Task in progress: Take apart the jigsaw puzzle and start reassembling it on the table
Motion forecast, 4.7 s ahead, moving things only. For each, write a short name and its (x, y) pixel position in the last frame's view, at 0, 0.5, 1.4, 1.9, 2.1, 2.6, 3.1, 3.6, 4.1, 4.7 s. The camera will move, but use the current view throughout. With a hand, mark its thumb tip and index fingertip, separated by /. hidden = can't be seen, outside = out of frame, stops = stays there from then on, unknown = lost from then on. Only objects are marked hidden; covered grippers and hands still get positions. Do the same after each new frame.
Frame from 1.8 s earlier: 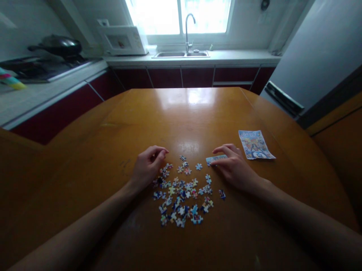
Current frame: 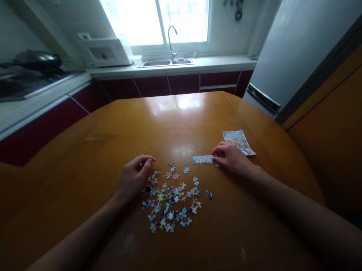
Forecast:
right hand: (213, 158)/(214, 157) (213, 157)/(213, 157) (219, 155)/(216, 157) (220, 156)/(220, 160) (220, 157)/(219, 160) (220, 153)/(219, 156) (201, 191)/(198, 195) (202, 189)/(202, 195) (195, 190)/(194, 197) (191, 196)/(195, 198)

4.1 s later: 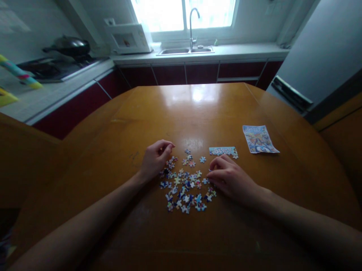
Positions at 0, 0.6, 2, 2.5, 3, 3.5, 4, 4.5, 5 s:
pale blue and white jigsaw piece: hidden (210, 185) (218, 169) (231, 152) (231, 153) (229, 155) stops
left hand: (172, 146)/(174, 148) (172, 146)/(174, 149) (216, 169)/(220, 165) (231, 152)/(232, 151) (231, 154)/(232, 155) (228, 155)/(229, 155) (229, 155)/(232, 158) (227, 157)/(232, 158) (227, 157)/(227, 155)
right hand: (211, 178)/(209, 184) (207, 183)/(211, 186) (221, 169)/(219, 171) (248, 134)/(244, 138) (243, 138)/(241, 141) (241, 140)/(239, 143) (238, 153)/(235, 152) stops

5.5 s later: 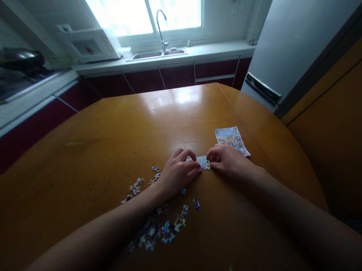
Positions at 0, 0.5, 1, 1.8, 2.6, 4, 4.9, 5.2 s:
left hand: (200, 169)/(201, 170) (200, 169)/(201, 171) (200, 169)/(201, 170) (198, 170)/(202, 170) (185, 161)/(197, 160) (187, 162)/(197, 166) (184, 163)/(201, 158) (178, 150)/(189, 150)
right hand: (211, 164)/(208, 163) (211, 164)/(208, 162) (211, 166)/(204, 171) (212, 165)/(204, 170) (219, 150)/(211, 153) (214, 163)/(213, 167) (212, 159)/(211, 162) (205, 162)/(201, 162)

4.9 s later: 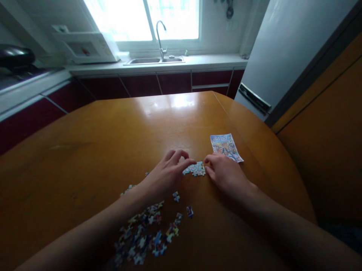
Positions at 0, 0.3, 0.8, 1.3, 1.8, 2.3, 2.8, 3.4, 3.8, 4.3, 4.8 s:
light blue jigsaw piece: hidden (166, 184) (166, 184) (166, 184) (166, 184) (166, 184) (167, 184) (186, 176) (192, 170) (195, 171) (193, 175)
left hand: (179, 170)/(197, 165) (174, 157)/(184, 156) (176, 171)/(184, 169) (174, 196)/(170, 194) (175, 197)/(177, 191) (160, 181)/(163, 179) (164, 185)/(166, 184) (183, 178)/(186, 177) (190, 169)/(193, 167) (194, 174)/(196, 171) (191, 178)/(194, 177)
right hand: (207, 165)/(206, 168) (200, 168)/(196, 168) (199, 172)/(196, 168) (205, 163)/(202, 163) (205, 161)/(203, 162) (204, 162)/(203, 163) (205, 162)/(203, 163) (204, 161)/(202, 162) (194, 173)/(194, 171) (196, 169)/(196, 163) (201, 158)/(199, 157)

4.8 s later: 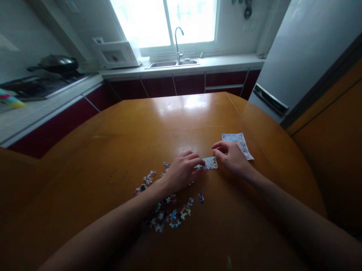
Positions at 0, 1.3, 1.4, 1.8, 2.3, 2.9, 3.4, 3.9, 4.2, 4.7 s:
light blue jigsaw piece: (191, 182) (191, 182) (191, 182) (192, 180) (199, 173) (198, 170) (201, 171) (199, 169) (200, 169) (198, 166)
left hand: (203, 169)/(205, 168) (194, 166)/(202, 167) (192, 171)/(197, 172) (189, 181)/(193, 182) (196, 171)/(200, 173) (195, 172)/(196, 171) (198, 173)/(203, 174) (198, 171)/(201, 173) (197, 171)/(202, 171) (197, 168)/(200, 167)
right hand: (213, 152)/(211, 151) (214, 154)/(212, 157) (214, 153)/(212, 157) (214, 153)/(212, 157) (214, 153)/(212, 157) (214, 153)/(212, 156) (214, 153)/(212, 157) (213, 154)/(211, 158) (212, 157)/(209, 159) (208, 164)/(205, 162)

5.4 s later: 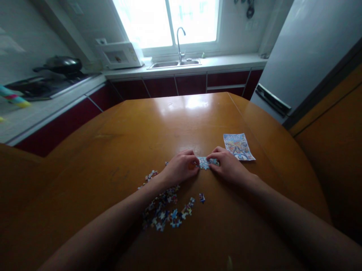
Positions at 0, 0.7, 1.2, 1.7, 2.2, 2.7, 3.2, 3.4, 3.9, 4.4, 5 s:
left hand: (197, 168)/(199, 168) (197, 167)/(202, 168) (190, 161)/(200, 166) (189, 163)/(199, 170) (185, 159)/(200, 163) (172, 145)/(185, 146) (169, 144)/(179, 145) (165, 158)/(169, 160) (147, 195)/(151, 193) (149, 199)/(157, 192) (171, 192)/(172, 193)
right hand: (210, 164)/(206, 162) (210, 164)/(206, 162) (210, 165)/(205, 163) (210, 166)/(205, 165) (209, 166)/(204, 165) (207, 170)/(199, 173) (206, 168)/(199, 171) (209, 164)/(204, 166) (207, 168)/(202, 170) (201, 179)/(195, 182) (208, 165)/(202, 168)

